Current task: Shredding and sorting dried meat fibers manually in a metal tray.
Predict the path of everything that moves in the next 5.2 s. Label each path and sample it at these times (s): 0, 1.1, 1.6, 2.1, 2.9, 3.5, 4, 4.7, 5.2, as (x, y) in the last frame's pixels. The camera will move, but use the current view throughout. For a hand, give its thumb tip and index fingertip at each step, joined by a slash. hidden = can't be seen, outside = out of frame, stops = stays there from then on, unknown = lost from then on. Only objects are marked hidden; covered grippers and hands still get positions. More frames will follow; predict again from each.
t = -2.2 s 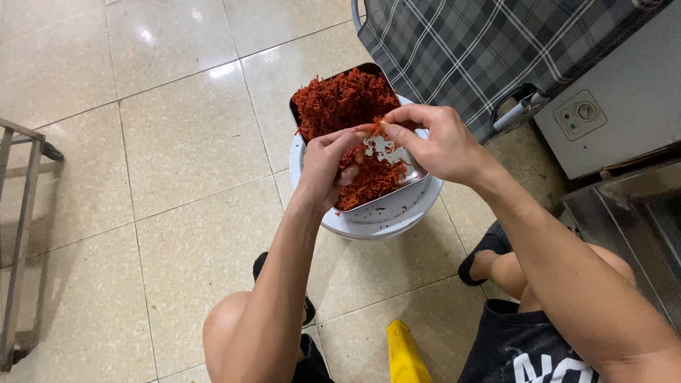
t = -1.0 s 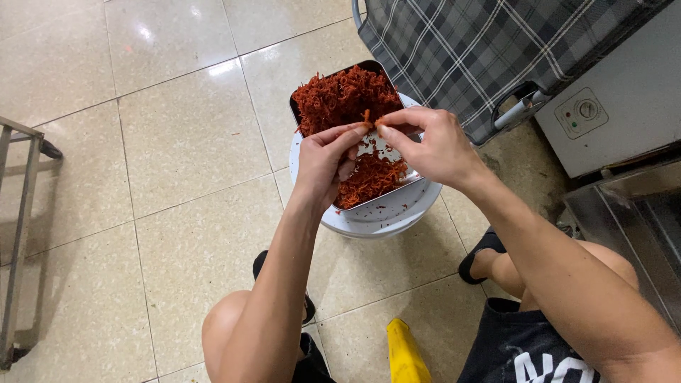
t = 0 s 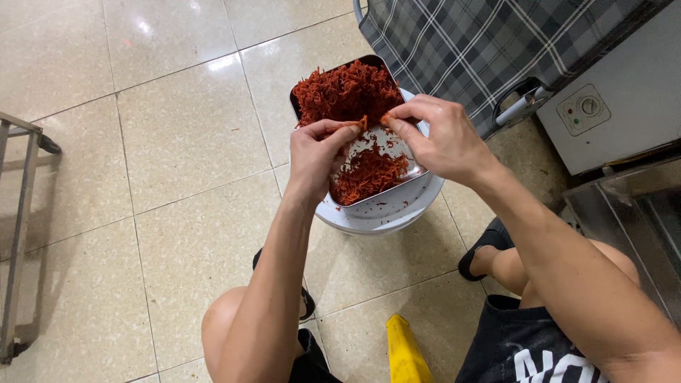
clump of red dried meat fibers: (364, 124) (374, 129) (372, 129) (368, 128) (364, 155) (369, 145) (365, 141) (360, 134) (383, 132)
left hand: (354, 129)/(356, 127) (363, 130)/(370, 137) (364, 130)/(369, 129) (357, 131)/(360, 131) (347, 113)/(375, 139) (361, 119)/(379, 134) (352, 112)/(375, 122) (343, 109)/(366, 121) (377, 137)/(383, 137)
right hand: (391, 124)/(390, 119) (385, 128)/(382, 124) (382, 133)/(381, 127) (388, 125)/(387, 122) (376, 140)/(374, 134) (390, 116)/(390, 119) (389, 119)/(391, 122) (393, 113)/(391, 122) (388, 119)/(390, 124)

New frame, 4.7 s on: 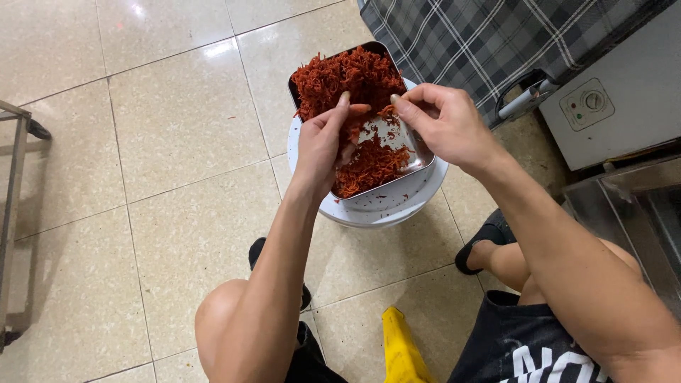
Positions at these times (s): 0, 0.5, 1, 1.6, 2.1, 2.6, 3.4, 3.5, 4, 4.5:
clump of red dried meat fibers: (362, 123) (385, 122) (381, 120) (371, 119) (380, 125) (365, 114) (380, 119) (379, 114) (380, 148) (367, 138)
left hand: (345, 97)/(368, 111) (379, 127)/(385, 127) (373, 123)/(380, 122) (368, 125)/(368, 121) (375, 130)/(375, 122) (358, 126)/(357, 122) (375, 126)/(376, 121) (369, 123)/(372, 122) (374, 150)/(366, 151) (362, 116)/(378, 132)
right hand: (397, 102)/(394, 112) (391, 108)/(392, 114) (389, 122)/(388, 116) (402, 106)/(399, 101) (391, 125)/(389, 122) (407, 99)/(403, 96) (389, 120)/(389, 118) (396, 114)/(396, 112) (392, 136)/(394, 130) (384, 139)/(382, 130)

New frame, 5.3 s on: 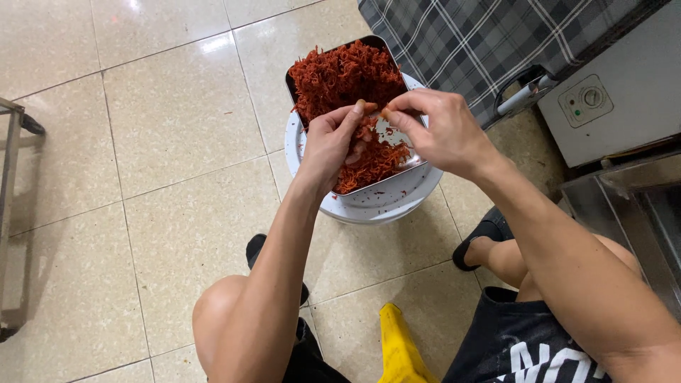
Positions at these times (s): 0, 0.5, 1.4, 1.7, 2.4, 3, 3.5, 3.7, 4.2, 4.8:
clump of red dried meat fibers: (369, 123) (366, 132) (358, 119) (392, 115) (390, 121) (379, 107) (378, 107) (379, 112) (363, 108) (374, 107)
left hand: (359, 104)/(378, 109) (359, 102)/(378, 113) (353, 109)/(362, 119) (386, 125)/(388, 114) (382, 124)/(390, 121) (370, 113)/(377, 108) (367, 113)/(373, 109) (370, 115)/(376, 112) (350, 104)/(351, 101) (364, 110)/(367, 106)
right hand: (389, 116)/(388, 111) (377, 129)/(378, 117) (420, 84)/(423, 87) (398, 102)/(402, 104) (396, 108)/(394, 102) (386, 119)/(381, 118) (391, 118)/(386, 113) (390, 123)/(387, 117) (390, 129)/(385, 125) (393, 126)/(391, 112)

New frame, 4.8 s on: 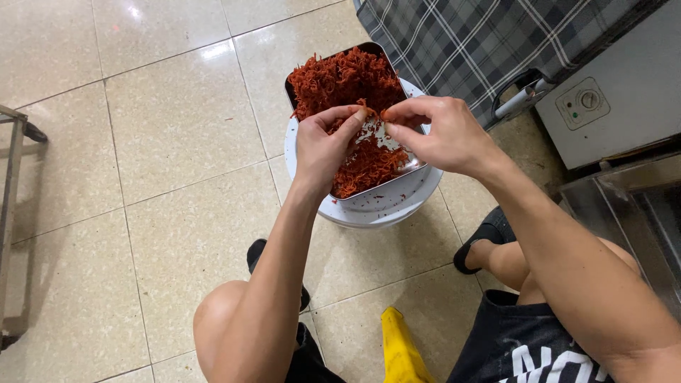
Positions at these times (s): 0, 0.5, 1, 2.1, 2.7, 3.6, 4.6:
clump of red dried meat fibers: (370, 112) (376, 114) (379, 116) (384, 113) (387, 117) (380, 118) (378, 130)
left hand: (361, 115)/(364, 111) (366, 117)/(369, 114) (375, 124)/(378, 120) (375, 123)/(376, 115) (378, 129)/(380, 118) (377, 125)/(378, 114) (365, 136)/(367, 130)
right hand: (390, 130)/(387, 116) (390, 119)/(389, 114) (390, 119)/(385, 115) (403, 106)/(401, 100) (395, 112)/(388, 120) (387, 123)/(386, 119) (392, 128)/(390, 127)

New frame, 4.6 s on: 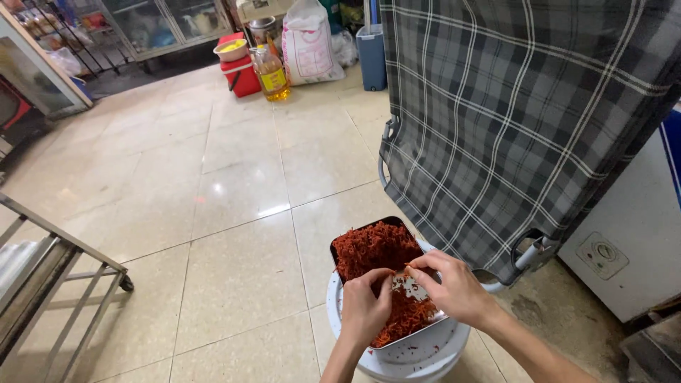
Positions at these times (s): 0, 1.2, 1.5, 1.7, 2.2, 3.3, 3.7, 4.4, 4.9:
left hand: (390, 278)/(392, 272) (394, 254)/(410, 264) (390, 254)/(404, 256) (390, 255)/(403, 258) (401, 265)/(408, 266) (392, 260)/(398, 244) (401, 262)/(408, 267) (401, 270)/(406, 266) (397, 269)/(403, 266)
right hand: (413, 271)/(411, 269) (406, 277)/(405, 266) (400, 276)/(401, 270) (412, 266)/(412, 259) (423, 250)/(420, 262) (403, 271)/(404, 265) (411, 259)/(412, 258) stops

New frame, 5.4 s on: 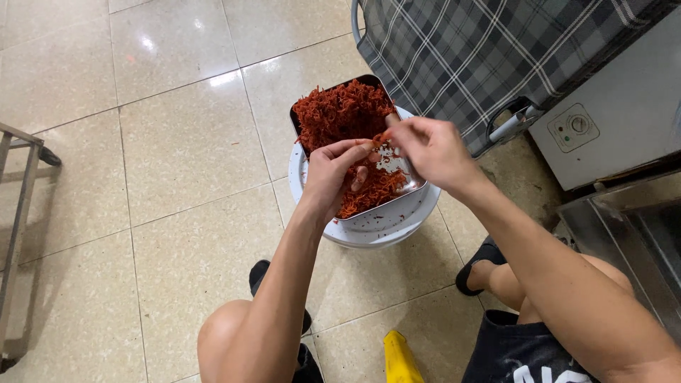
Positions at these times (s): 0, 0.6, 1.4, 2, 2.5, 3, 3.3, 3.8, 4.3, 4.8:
clump of red dried meat fibers: (380, 140) (375, 144) (374, 144) (378, 142) (373, 148) (368, 148) (360, 155) (362, 151) (369, 147) (370, 147)
left hand: (365, 145)/(374, 143) (366, 146)/(376, 136) (362, 143)/(372, 140) (367, 147)/(376, 144) (363, 148)/(373, 140) (376, 154)/(372, 129) (378, 161)/(369, 123) (375, 156)/(378, 136) stops
right hand: (396, 121)/(389, 137) (386, 138)/(384, 131) (387, 142)/(391, 141) (390, 129)/(390, 125) (394, 127)/(392, 123) (384, 140)/(385, 135) (374, 149)/(375, 142) (375, 148)/(377, 141) (381, 140)/(380, 134) (389, 135)/(388, 129)

